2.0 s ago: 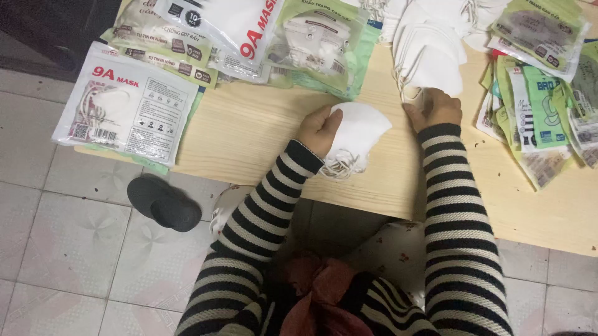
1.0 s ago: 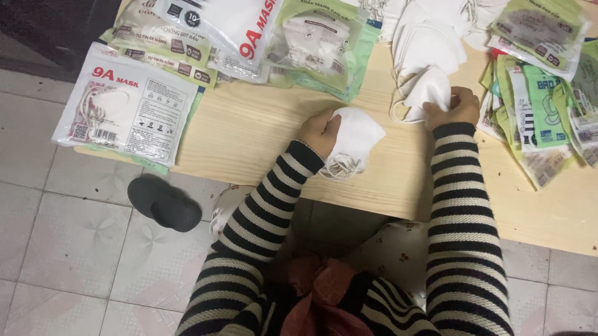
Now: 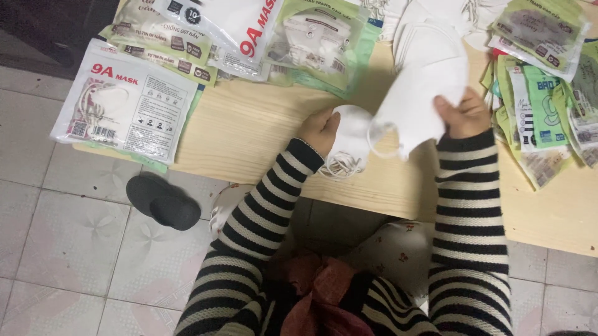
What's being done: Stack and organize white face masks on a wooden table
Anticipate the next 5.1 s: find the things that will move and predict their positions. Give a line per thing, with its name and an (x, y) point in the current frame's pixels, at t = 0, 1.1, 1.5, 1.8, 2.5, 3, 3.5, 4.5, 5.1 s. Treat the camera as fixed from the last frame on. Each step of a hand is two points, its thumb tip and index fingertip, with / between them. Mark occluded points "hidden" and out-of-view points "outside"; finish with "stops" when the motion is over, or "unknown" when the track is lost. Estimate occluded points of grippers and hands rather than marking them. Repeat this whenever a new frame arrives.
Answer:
stack of white face masks: (350, 138) (348, 138) (347, 160) (355, 161) (359, 148) (432, 98) (426, 97) stops
white folded face mask: (419, 103) (435, 99) (365, 139) (364, 143) (335, 98) (357, 123) (350, 118) hidden hidden
white folded face mask: hidden hidden hidden hidden hidden hidden (426, 92) (364, 129) (358, 126)
left hand: (337, 114)/(330, 127) (335, 110)/(343, 116) (344, 108)/(355, 114) (355, 122)/(357, 124) (307, 86)/(321, 68) (334, 107)/(341, 96) (332, 102)/(335, 94) (350, 112)/(353, 105) (344, 111)/(343, 100)
right hand: (434, 101)/(438, 88) (454, 88)/(452, 103) (372, 123)/(379, 124) (374, 110)/(377, 119) (343, 148)/(354, 110) (419, 102)/(441, 78) (430, 87)/(439, 88) (422, 96)/(447, 78) (431, 98)/(441, 86)

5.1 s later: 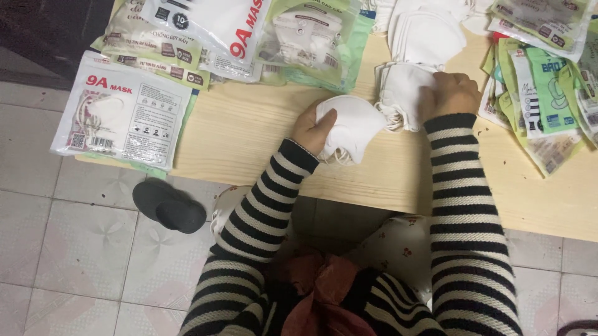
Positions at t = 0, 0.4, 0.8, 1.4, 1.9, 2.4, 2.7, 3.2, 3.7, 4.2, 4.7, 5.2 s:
white folded face mask: (351, 123) (341, 116) hidden hidden hidden hidden hidden hidden hidden hidden hidden hidden
white folded face mask: (409, 91) (398, 94) (354, 125) (356, 127) (347, 122) hidden hidden hidden hidden hidden hidden hidden
white folded face mask: hidden hidden (413, 90) (413, 90) (413, 84) (358, 127) (357, 130) (353, 129) (351, 129) hidden hidden hidden
white folded face mask: hidden hidden hidden hidden hidden (412, 87) (412, 87) (412, 87) (406, 92) (386, 111) (355, 128) (346, 126)
bundle of white face masks: (350, 127) (340, 121) (351, 128) (353, 130) (346, 126) (353, 130) (355, 133) (351, 132) (350, 132) (338, 126) (350, 133) (346, 128)
left hand: (336, 108)/(336, 98) (327, 105)/(329, 95) (335, 106)/(339, 100) (339, 111)/(340, 100) (331, 109)/(331, 99) (333, 106)/(335, 97) (338, 113)/(337, 101) (338, 112)/(338, 102) (337, 111)/(338, 102) (330, 108)/(329, 97) (325, 100)/(335, 98) (325, 100)/(331, 98)
right hand: (427, 89)/(437, 77) (426, 79)/(429, 75) (367, 109)/(370, 106) (407, 100)/(432, 76) (437, 76)/(444, 76) (371, 110)/(378, 106) (376, 100)/(379, 99) (405, 99)/(433, 77) (410, 98)/(426, 86) (408, 90)/(410, 83) (370, 108)/(373, 107) (370, 100)/(366, 95)

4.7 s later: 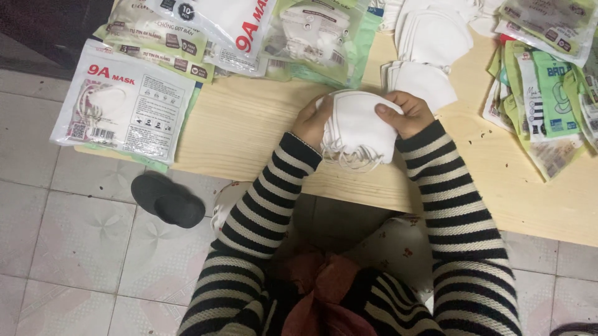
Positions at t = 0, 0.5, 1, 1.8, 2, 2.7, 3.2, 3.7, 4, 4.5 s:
white folded face mask: (365, 124) (356, 121) (377, 116) (359, 126) (359, 126) (354, 122) hidden hidden hidden hidden
white folded face mask: (423, 86) (423, 86) (423, 86) (423, 86) (414, 88) (414, 87) (360, 129) (360, 131) (359, 131) hidden
white folded face mask: hidden hidden hidden hidden hidden hidden (418, 87) (418, 87) (416, 89) (400, 101)
left hand: (332, 96)/(342, 94) (332, 95)/(337, 94) (331, 91)/(337, 89) (343, 109)/(346, 98) (345, 112)/(345, 99) (344, 107)/(344, 96) (347, 109)/(348, 97) (347, 114)/(349, 99) (346, 115)/(348, 100) (339, 106)/(343, 95)
right hand: (377, 105)/(379, 104) (377, 97)/(373, 92) (399, 88)/(392, 94) (414, 99)/(443, 74) (413, 103)/(446, 73) (442, 76)/(448, 74) (372, 117)/(378, 115) (413, 99)/(451, 72) (420, 99)/(452, 69) (424, 83)/(430, 82)

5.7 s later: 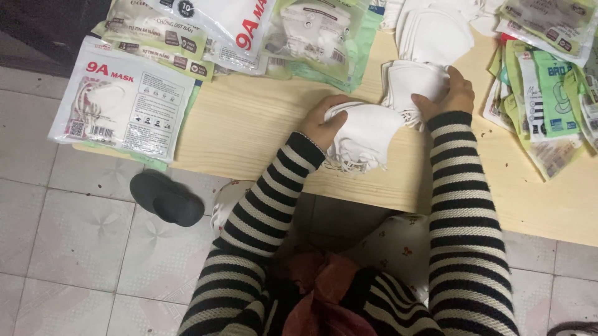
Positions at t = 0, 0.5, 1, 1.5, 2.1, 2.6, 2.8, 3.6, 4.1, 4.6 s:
white folded face mask: (417, 88) (417, 88) (418, 88) (405, 104) (363, 125) hidden hidden hidden hidden hidden
bundle of white face masks: (362, 135) (360, 135) (360, 135) (356, 134) (359, 131) (352, 152) (356, 137) (356, 129) stops
left hand: (346, 111)/(348, 97) (345, 112)/(346, 98) (347, 112)/(347, 97) (342, 110)/(339, 95) (335, 109)/(327, 88) (324, 122)/(333, 118) (326, 126)/(335, 116) (335, 122)/(329, 108) (325, 124)/(330, 115) (331, 128)/(332, 112)
right hand: (416, 97)/(452, 70) (416, 92)/(453, 63) (417, 99)/(450, 69) (428, 82)/(436, 80) (404, 112)/(394, 98) (357, 155)/(367, 132) (364, 149)/(367, 137) (347, 172)/(361, 140) (404, 208)/(414, 183) (398, 214)/(405, 191)

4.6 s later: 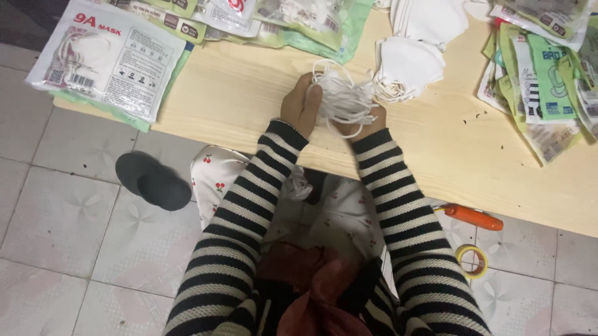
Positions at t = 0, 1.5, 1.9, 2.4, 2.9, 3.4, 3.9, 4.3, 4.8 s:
bundle of white face masks: (344, 99) (325, 113) (328, 110) (336, 128) (352, 87) (333, 102) (340, 110) (344, 111) (344, 111)
left hand: (319, 86)/(322, 74) (294, 74)/(299, 71) (317, 102)/(304, 74) (332, 120)/(335, 91) (327, 52)/(343, 51) (316, 50)/(333, 71) (318, 55)/(332, 76) (322, 56)/(335, 79) (325, 57)/(335, 82)
right hand: (389, 192)/(396, 167) (356, 108)/(347, 89) (369, 95)/(374, 80) (338, 130)/(346, 99) (347, 99)/(367, 89) (357, 107)/(350, 88) (354, 101)/(365, 72) (358, 113)/(352, 103) (358, 110)/(351, 97)

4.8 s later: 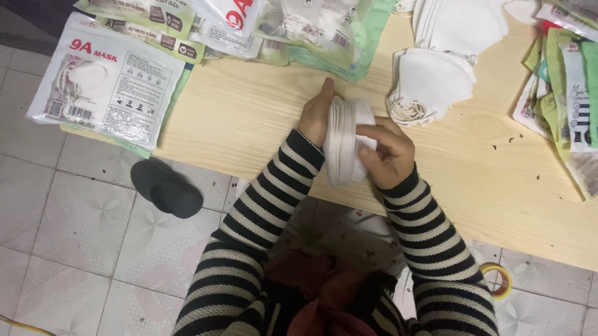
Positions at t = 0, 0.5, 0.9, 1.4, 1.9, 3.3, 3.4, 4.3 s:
left hand: (330, 78)/(341, 104) (332, 83)/(348, 101) (330, 84)/(343, 106) (332, 83)/(344, 103) (332, 86)/(345, 99) stops
right hand: (361, 145)/(355, 129) (364, 136)/(363, 113) (353, 154)/(354, 132) (349, 156)/(355, 128) (353, 152)/(353, 131) (351, 155)/(355, 127) (358, 146)/(364, 122) (359, 147)/(352, 129)

